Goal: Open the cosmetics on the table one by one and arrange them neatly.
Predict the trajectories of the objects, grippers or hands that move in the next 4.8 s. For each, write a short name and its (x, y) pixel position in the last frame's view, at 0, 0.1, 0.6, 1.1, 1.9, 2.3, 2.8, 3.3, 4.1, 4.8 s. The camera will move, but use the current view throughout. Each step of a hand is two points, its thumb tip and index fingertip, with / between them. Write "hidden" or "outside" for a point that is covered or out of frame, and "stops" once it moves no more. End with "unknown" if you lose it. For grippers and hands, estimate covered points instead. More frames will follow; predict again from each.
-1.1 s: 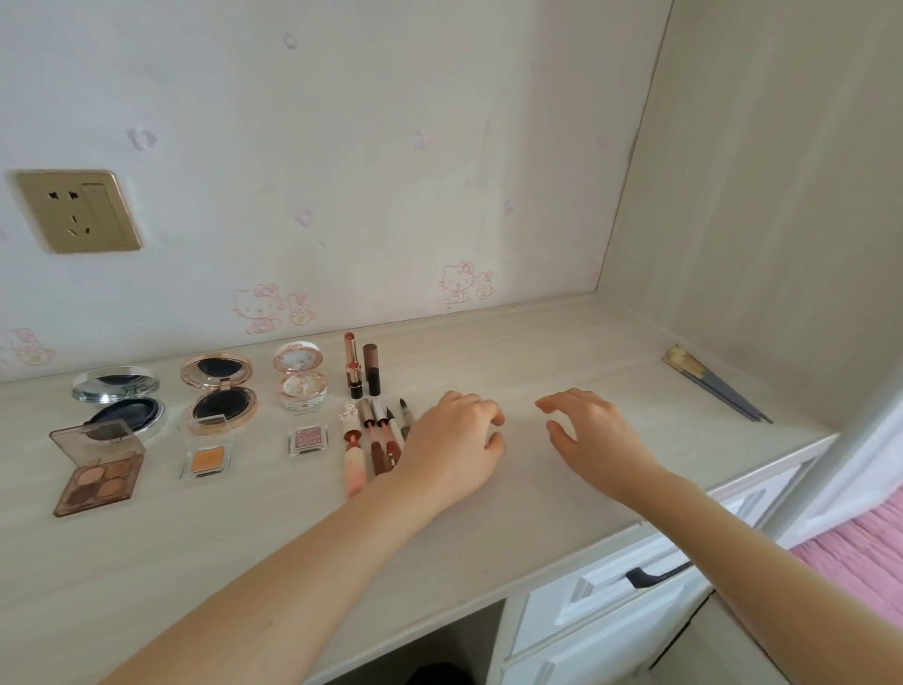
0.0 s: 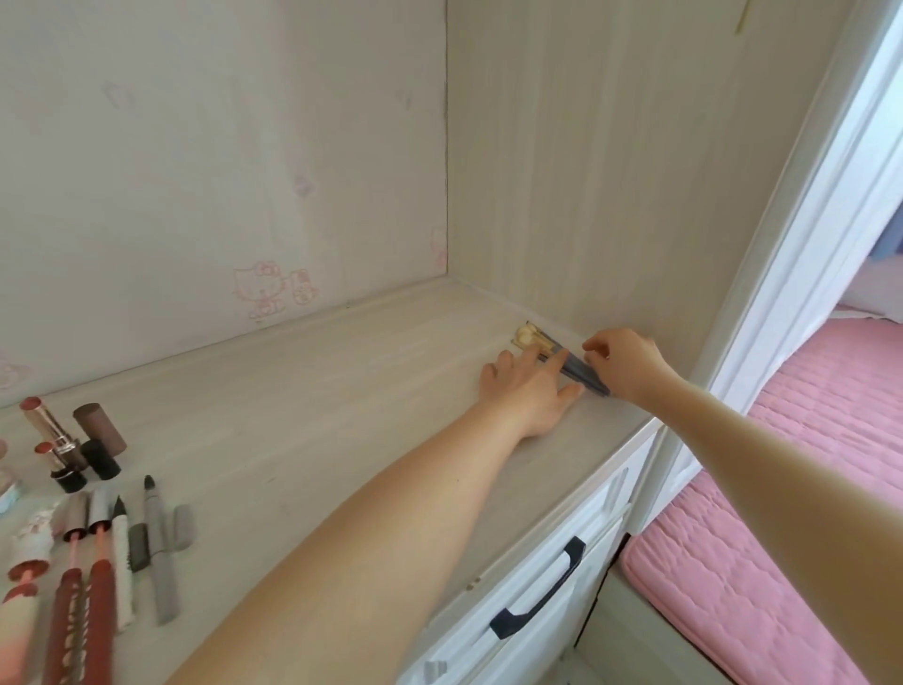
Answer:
grey and gold makeup brushes (smaller bunch): (553, 362) (553, 362) (519, 366) (514, 380) (530, 392) (491, 362) (455, 343) (418, 357) (276, 392) outside
grey and gold makeup brushes (larger bunch): (567, 359) (567, 359) (558, 365) (555, 363) (544, 361) (541, 362) (546, 331) (515, 352) (459, 363) (97, 538)
left hand: (579, 381)/(561, 349) (581, 382)/(563, 354) (505, 356)/(509, 357) (514, 367)/(498, 366) (528, 372)/(498, 360) (491, 370)/(476, 365) (456, 345)/(446, 352) (417, 365)/(423, 365) (308, 384)/(326, 390) outside
right hand: (593, 350)/(587, 346) (590, 354)/(584, 350) (569, 360)/(576, 366) (583, 368)/(595, 370) (554, 359)/(569, 365) (571, 373)/(573, 361) (565, 342)/(570, 350) (534, 360)/(545, 362) (463, 370)/(461, 403) (113, 547)/(88, 582)

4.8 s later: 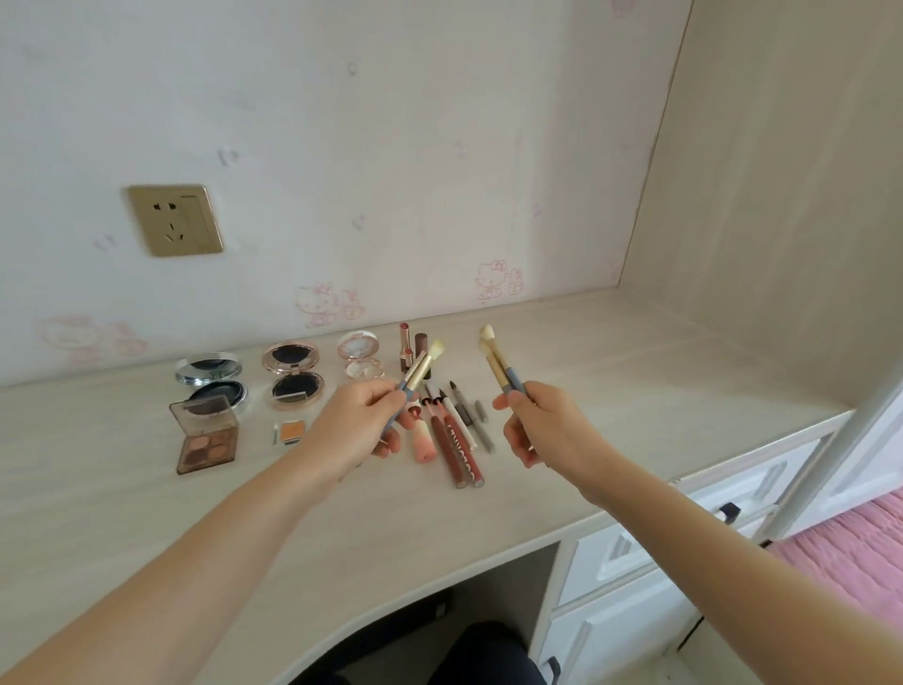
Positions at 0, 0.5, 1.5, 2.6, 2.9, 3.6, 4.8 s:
grey and gold makeup brushes (smaller bunch): (405, 388) (288, 464) (228, 494) stops
grey and gold makeup brushes (larger bunch): (514, 384) (404, 424) (355, 479) (284, 524) (292, 519) (278, 523) (275, 497)
left hand: (404, 391)/(420, 405) (292, 464)/(308, 455) (306, 452)/(321, 460) (315, 510)/(319, 515) (291, 534)/(311, 486) (242, 550)/(261, 525) (231, 523)/(254, 496)
right hand: (514, 392)/(494, 407) (403, 432)/(386, 454) (335, 467)/(311, 492) (332, 466)/(321, 467) (335, 492)/(325, 493) (338, 517)/(328, 490) (328, 490)/(311, 466)

